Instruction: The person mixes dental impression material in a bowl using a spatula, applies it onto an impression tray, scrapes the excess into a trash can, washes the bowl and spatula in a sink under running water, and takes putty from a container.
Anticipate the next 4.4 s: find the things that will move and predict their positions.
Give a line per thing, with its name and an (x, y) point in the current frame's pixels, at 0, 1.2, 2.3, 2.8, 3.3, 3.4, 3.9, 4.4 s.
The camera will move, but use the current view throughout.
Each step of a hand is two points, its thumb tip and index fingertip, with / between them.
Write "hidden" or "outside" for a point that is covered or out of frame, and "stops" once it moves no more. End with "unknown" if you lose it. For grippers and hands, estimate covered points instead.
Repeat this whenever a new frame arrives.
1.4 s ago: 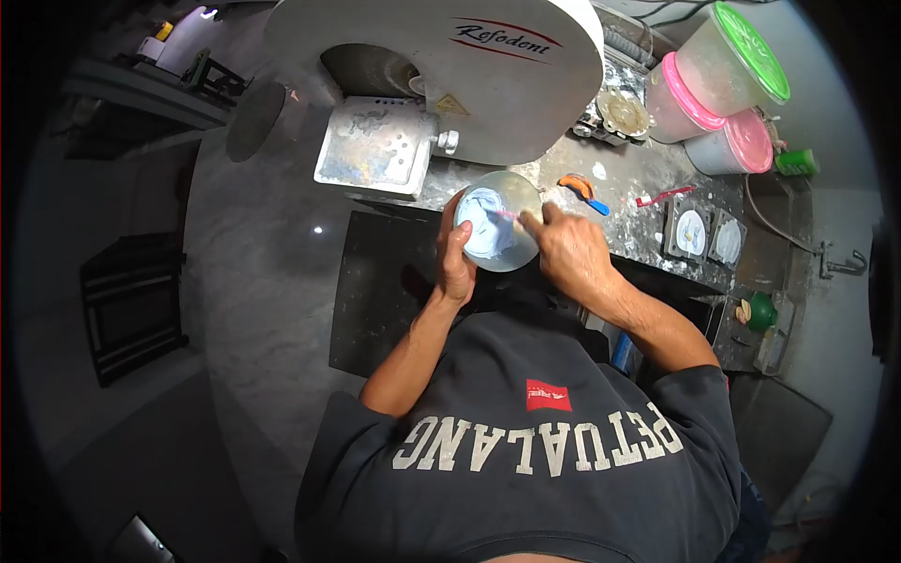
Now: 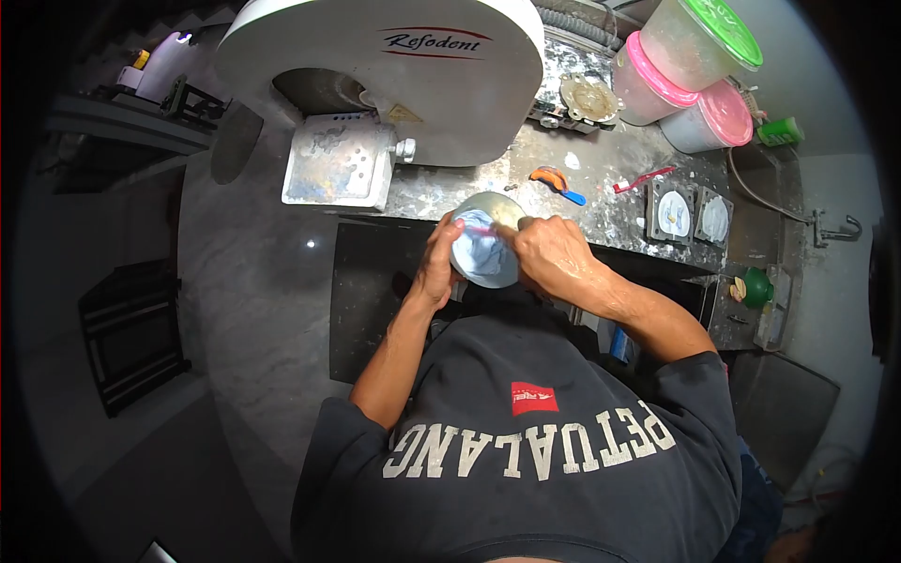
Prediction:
translucent mixing bowl: (489, 239) (447, 244) (467, 244) (487, 234) (477, 238) (478, 238) (543, 250) (645, 204)
pink spatula: (486, 232) (487, 243) (508, 244) (502, 249) (500, 230) (497, 256) (572, 276) (659, 233)
round brass dental flask part: (588, 99) (595, 105) (634, 150) stops
left hand: (456, 219)/(474, 210) (401, 238)/(431, 223) (422, 233)/(452, 220) (464, 231)/(461, 201) (447, 235)/(459, 216) (441, 235)/(454, 216) (507, 217)/(521, 220) (559, 183)/(566, 169)
right hand: (523, 257)/(521, 246) (621, 107)/(627, 108) (652, 145)/(659, 146) (516, 259)/(533, 253) (520, 248)/(521, 235) (515, 268)/(515, 251) (583, 227)/(590, 242) (675, 218)/(675, 237)

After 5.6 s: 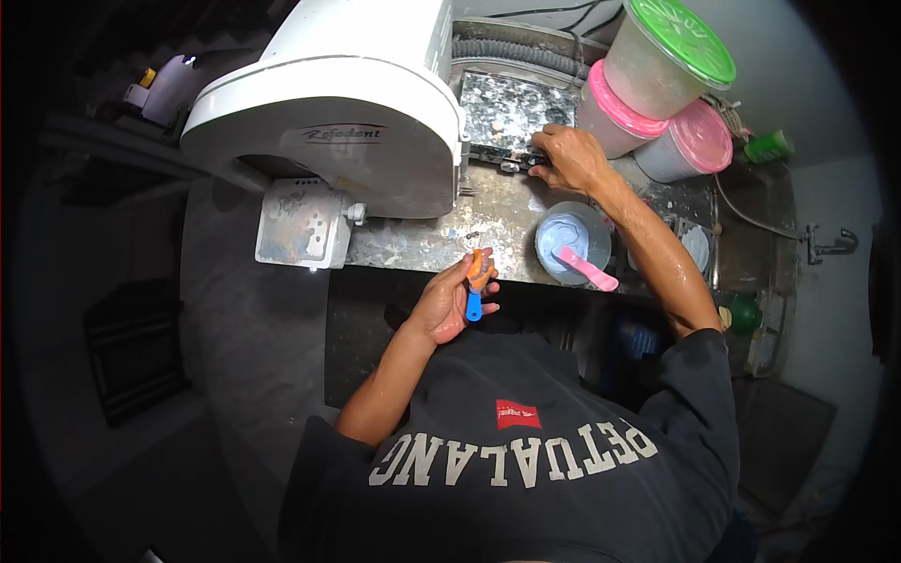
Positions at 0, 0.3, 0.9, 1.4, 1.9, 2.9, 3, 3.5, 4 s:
pink spatula: (587, 269) (587, 269) (587, 269) (581, 259) (589, 258) (585, 173) (584, 172) (594, 190) (591, 247)
orange impression tray with blue handle: (476, 281) (471, 283) (509, 190) (526, 157) stops
left hand: (466, 257)/(489, 254) (466, 277)/(478, 259) (517, 203)/(511, 189) (528, 170)/(524, 166) stops
right hand: (540, 169)/(542, 148) (537, 165)/(533, 146) (632, 195)/(628, 185) (595, 267)/(602, 262) (599, 249)/(606, 252) (603, 166)/(607, 178) (603, 167)/(607, 179) (616, 180)/(620, 194) (599, 242)/(605, 242)

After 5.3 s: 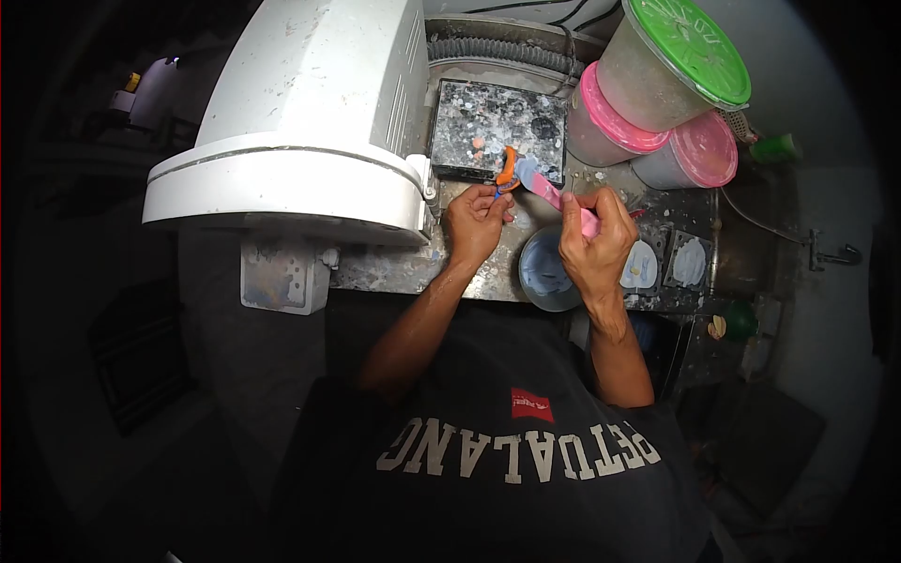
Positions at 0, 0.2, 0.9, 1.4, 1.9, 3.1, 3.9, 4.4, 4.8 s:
pink spatula: (555, 196) (554, 202) (599, 286) (590, 279) (591, 282) (537, 193) (570, 279) (589, 252) (544, 195)
right hand: (571, 196)/(583, 207) (572, 202)/(584, 213) (608, 277)/(617, 280) (589, 278)/(599, 281) (608, 275)/(619, 283) (568, 199)/(581, 208) (580, 284)/(587, 281) (619, 253)/(627, 257) (575, 196)/(587, 204)

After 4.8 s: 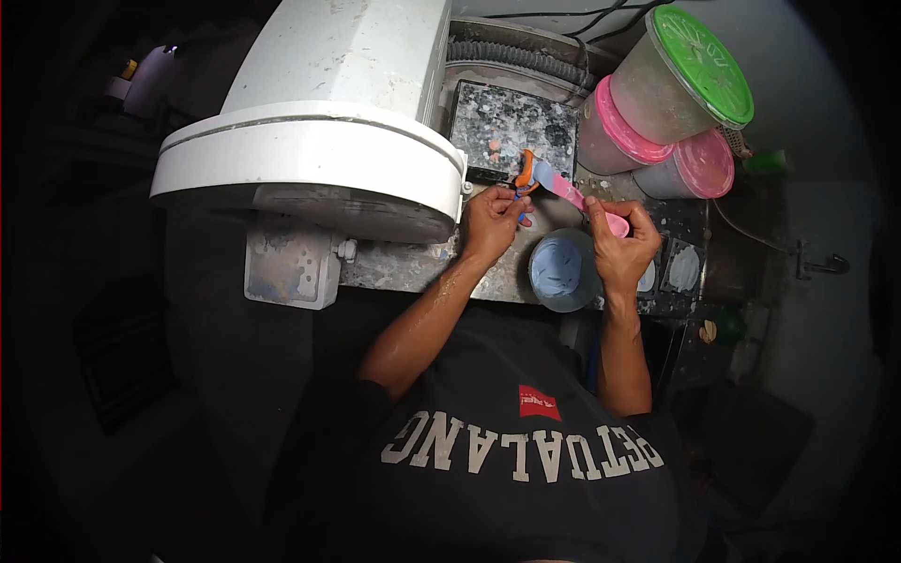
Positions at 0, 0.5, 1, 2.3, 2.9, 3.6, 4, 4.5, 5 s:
pink spatula: (577, 197) (573, 197) (606, 258) (603, 244) (600, 272) (600, 272) (613, 270) (593, 292) (616, 225)
orange impression tray with blue handle: (525, 177) (527, 176) (527, 175) (531, 177) (509, 178) (506, 175) (545, 197) (545, 195) (530, 172)
left hand: (526, 199)/(521, 197) (529, 200)/(523, 200) (528, 199)/(524, 200) (530, 202)/(524, 200) (511, 202)/(506, 199) (505, 199)/(501, 196) (542, 221)/(536, 218) (542, 219)/(537, 216) (528, 195)/(528, 191)
right hand: (592, 201)/(603, 209) (591, 205)/(601, 210) (621, 258)/(632, 264) (620, 245)/(626, 251) (545, 180)/(547, 174) (617, 209)/(637, 201) (605, 276)/(610, 274) (603, 302)/(597, 302) (642, 248)/(632, 245)

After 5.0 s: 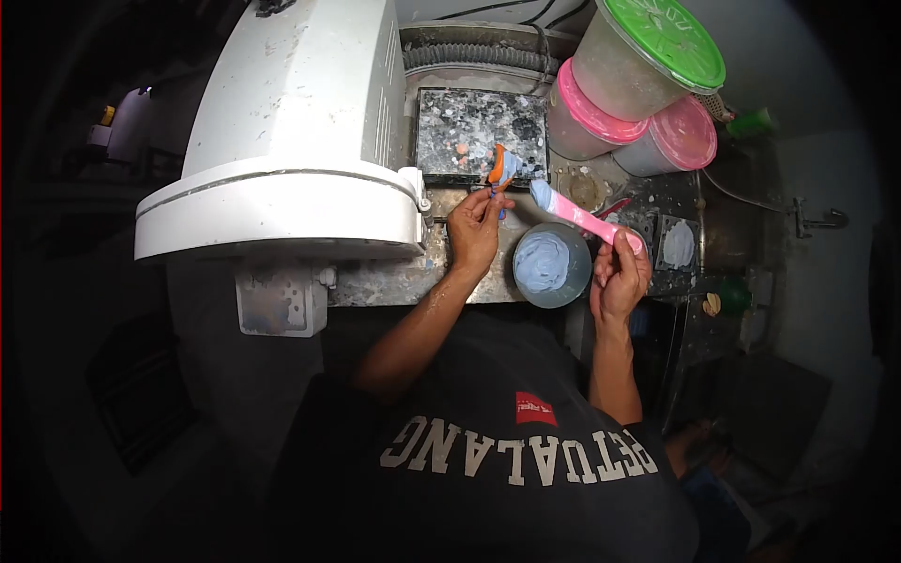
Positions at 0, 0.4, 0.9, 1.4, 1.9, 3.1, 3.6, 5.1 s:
pink spatula: (584, 218) (539, 192) (522, 199) (525, 190) (557, 192) (550, 193) (568, 188) (579, 264)
left hand: (501, 195)/(502, 190) (501, 194)/(503, 191) (503, 193)/(506, 191) (503, 195)/(505, 195) (497, 192)/(501, 192) (505, 187)/(508, 187) (498, 190)/(502, 187) (510, 213)/(510, 206)
right hand: (624, 233)/(614, 231) (573, 215)/(579, 203) (545, 225)/(553, 209) (552, 215)/(559, 197) (587, 219)/(592, 202) (572, 222)/(574, 215) (592, 216)/(594, 208) (615, 277)/(608, 270)

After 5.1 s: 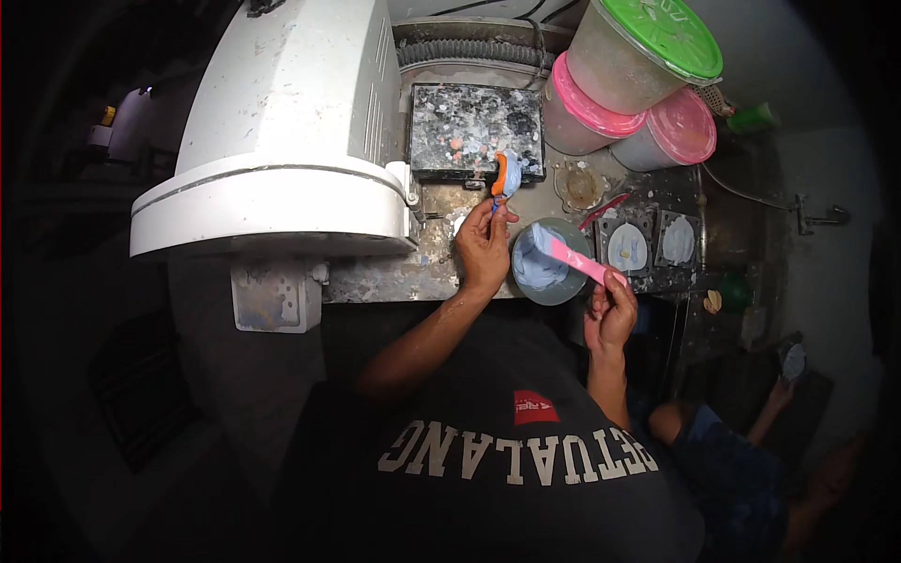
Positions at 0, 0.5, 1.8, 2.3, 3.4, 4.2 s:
pink spatula: (574, 259) (544, 198) (552, 184) (583, 263) (570, 264) (566, 283)
orange impression tray with blue handle: (505, 177) (483, 160) (496, 170) (496, 178) (509, 182) (517, 191)
left hand: (504, 208)/(504, 202) (496, 185)/(493, 181) (501, 201)/(503, 196) (495, 213)/(501, 207) (505, 218)/(506, 209) (514, 221)/(515, 211)
right hand: (612, 273)/(605, 265) (558, 222)/(569, 206) (578, 218)/(586, 199) (592, 268)/(598, 255) (592, 234)/(597, 201) (572, 278)/(575, 271)

